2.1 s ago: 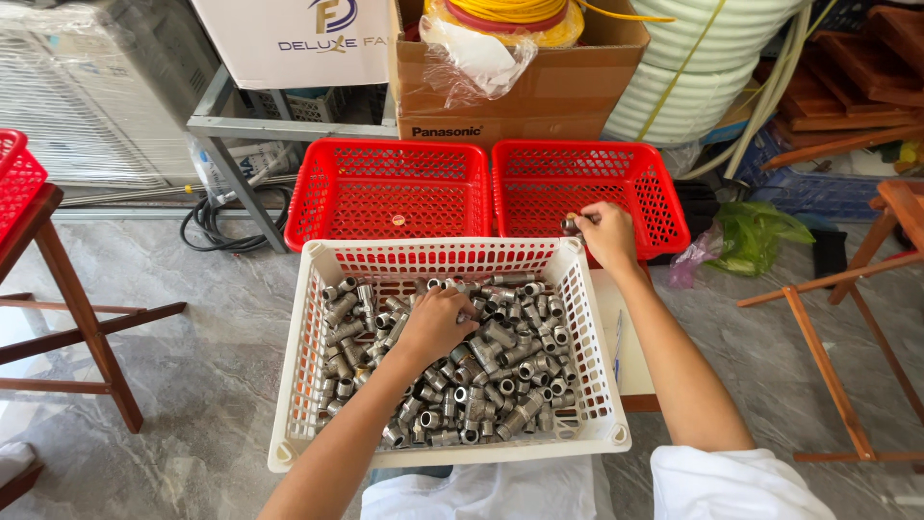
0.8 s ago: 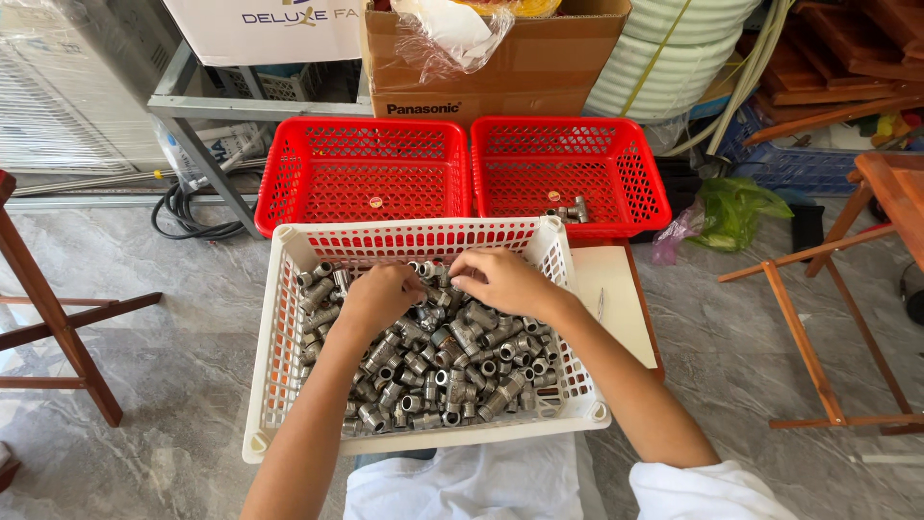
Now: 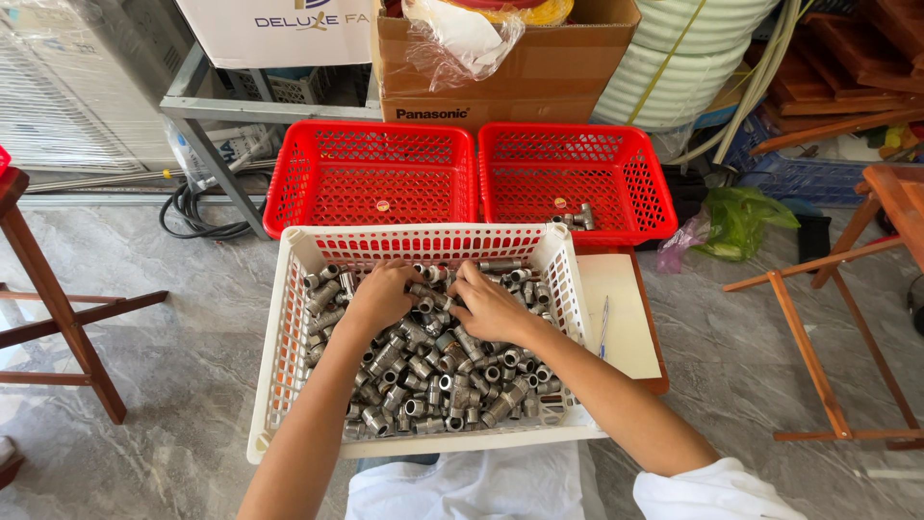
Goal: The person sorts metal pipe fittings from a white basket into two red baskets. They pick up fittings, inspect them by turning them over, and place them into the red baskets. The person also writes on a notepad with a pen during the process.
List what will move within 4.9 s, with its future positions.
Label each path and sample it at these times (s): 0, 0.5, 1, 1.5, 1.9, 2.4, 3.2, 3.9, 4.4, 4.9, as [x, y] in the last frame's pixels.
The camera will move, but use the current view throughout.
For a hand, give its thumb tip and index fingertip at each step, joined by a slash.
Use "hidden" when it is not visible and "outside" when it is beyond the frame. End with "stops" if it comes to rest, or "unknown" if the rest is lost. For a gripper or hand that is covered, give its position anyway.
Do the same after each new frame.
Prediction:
metal tee fitting with white tape: [433, 276] [454, 263] [464, 281] [465, 281] [461, 264] [456, 263] [460, 258] [467, 254] stops
left hand: [423, 301]/[427, 281] [444, 275]/[444, 249] [471, 298]/[474, 269] [473, 295]/[476, 271] [451, 276]/[458, 253] [438, 274]/[446, 251] [456, 274]/[456, 266] [454, 259]/[455, 248] [447, 249]/[457, 247] [455, 255]/[460, 245]
right hand: [447, 311]/[448, 301] [472, 263]/[453, 254] [463, 278]/[442, 263] [466, 274]/[452, 260] [481, 258]/[466, 245] [482, 258]/[470, 247] [482, 253]/[471, 242] [490, 242]/[484, 243] stops

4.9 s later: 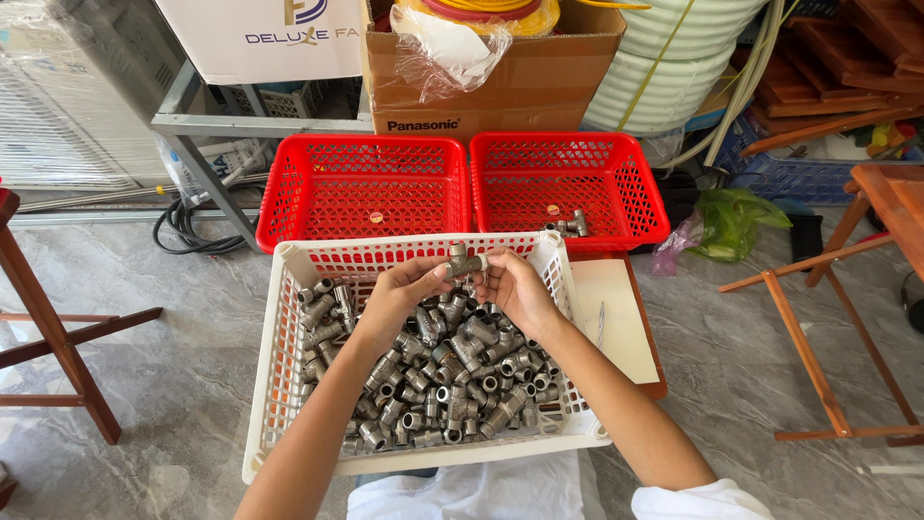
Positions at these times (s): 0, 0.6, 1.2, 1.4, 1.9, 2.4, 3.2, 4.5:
left hand: [447, 264]/[451, 254] [452, 268]/[454, 248] [457, 277]/[450, 248] [455, 278]/[448, 249] [448, 275]/[443, 246] [440, 269]/[438, 246] [451, 271]/[457, 271] [463, 275]/[453, 249]
right hand: [484, 250]/[477, 252] [484, 251]/[469, 241] [476, 257]/[468, 242] [475, 259]/[469, 241] [478, 261]/[466, 242] [476, 267]/[459, 245] [465, 269]/[452, 244] [472, 263]/[457, 250]

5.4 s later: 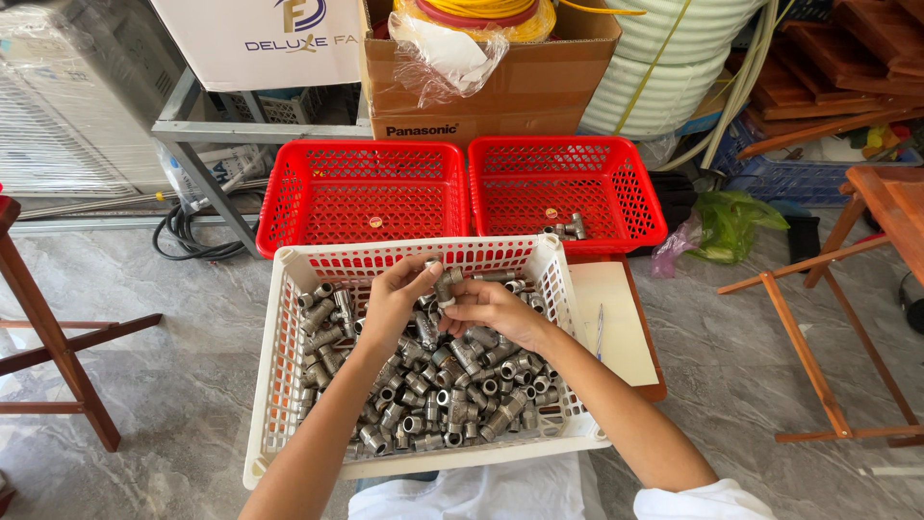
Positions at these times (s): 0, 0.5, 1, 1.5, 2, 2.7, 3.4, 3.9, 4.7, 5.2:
metal tee fitting with white tape: [446, 285] [444, 285] [444, 287] [442, 282] [441, 283] [439, 284] [453, 282] [465, 277] [464, 275] [460, 265]
left hand: [445, 263]/[443, 253] [436, 261]/[435, 252] [432, 258]/[435, 251] [428, 259]/[430, 242] [428, 259]/[433, 238] [425, 258]/[439, 253] [446, 273]/[467, 292] [450, 259]/[468, 291] [474, 286]/[463, 286] [443, 264]/[449, 270]
right hand: [438, 312]/[431, 301] [437, 313]/[435, 306] [437, 310]/[446, 287] [432, 311]/[439, 279] [426, 314]/[434, 286] [436, 301]/[432, 262] [450, 269]/[445, 249] [475, 248]/[463, 255] [479, 258]/[472, 271] [476, 256]/[474, 274]

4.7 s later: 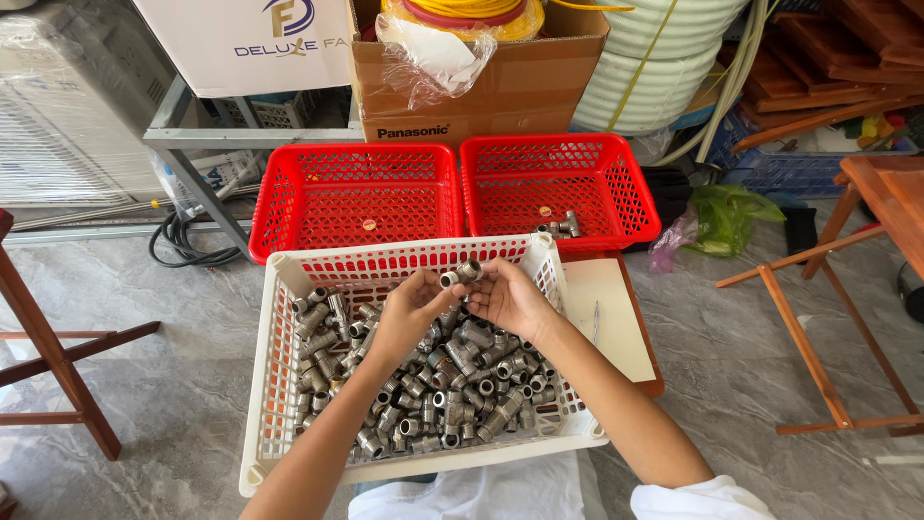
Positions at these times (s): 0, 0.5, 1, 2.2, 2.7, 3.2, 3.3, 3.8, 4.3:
metal tee fitting with white tape: [459, 274] [454, 265] [449, 266] [453, 271] [482, 249] [598, 220] [595, 225] [605, 209] [593, 210]
blue ballpoint pen: [595, 328] [595, 328] [595, 328] [595, 328] [595, 328] [595, 328] [595, 328] [595, 328] [614, 350]
left hand: [468, 285]/[458, 286] [437, 264]/[444, 270] [426, 258]/[440, 279] [445, 272]/[439, 243] [457, 282]/[448, 246] [474, 310]/[481, 297] [475, 313]/[484, 300] [467, 321]/[478, 309] [538, 363]/[549, 354]
right hand: [473, 257]/[467, 270] [470, 255]/[468, 274] [466, 254]/[474, 270] [468, 265]/[463, 247] [491, 237]/[495, 225] [601, 188]/[607, 181] [598, 191]/[607, 183] [621, 203]/[631, 180] [591, 314]/[585, 302]

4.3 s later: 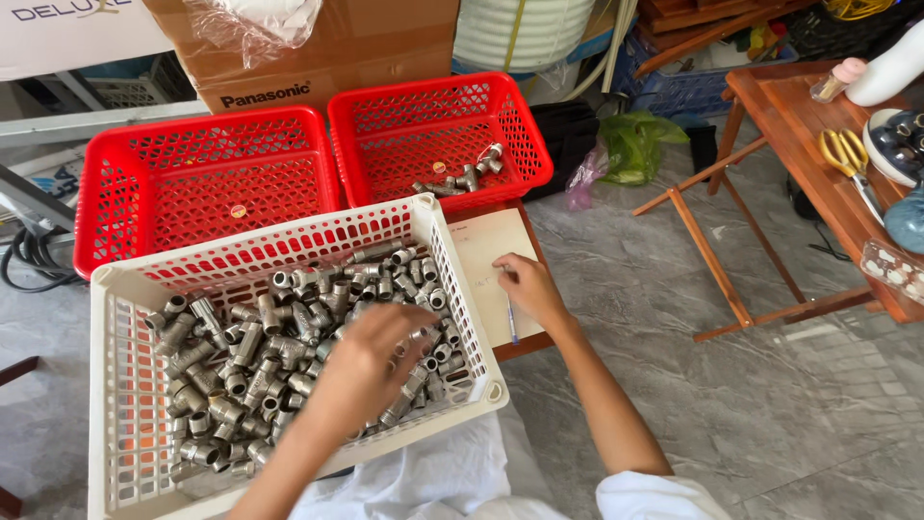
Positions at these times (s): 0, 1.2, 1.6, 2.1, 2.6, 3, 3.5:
blue ballpoint pen: [510, 306] [545, 258] [540, 258] [542, 255] [533, 255] stops
left hand: [422, 338]/[432, 327] [530, 383]/[533, 336] [526, 381]/[531, 338] [520, 381]/[531, 339] [522, 374]/[531, 337] stops
right hand: [493, 269]/[485, 258] [492, 261]/[501, 265] [492, 263]/[499, 268] [498, 262]/[509, 272] stops

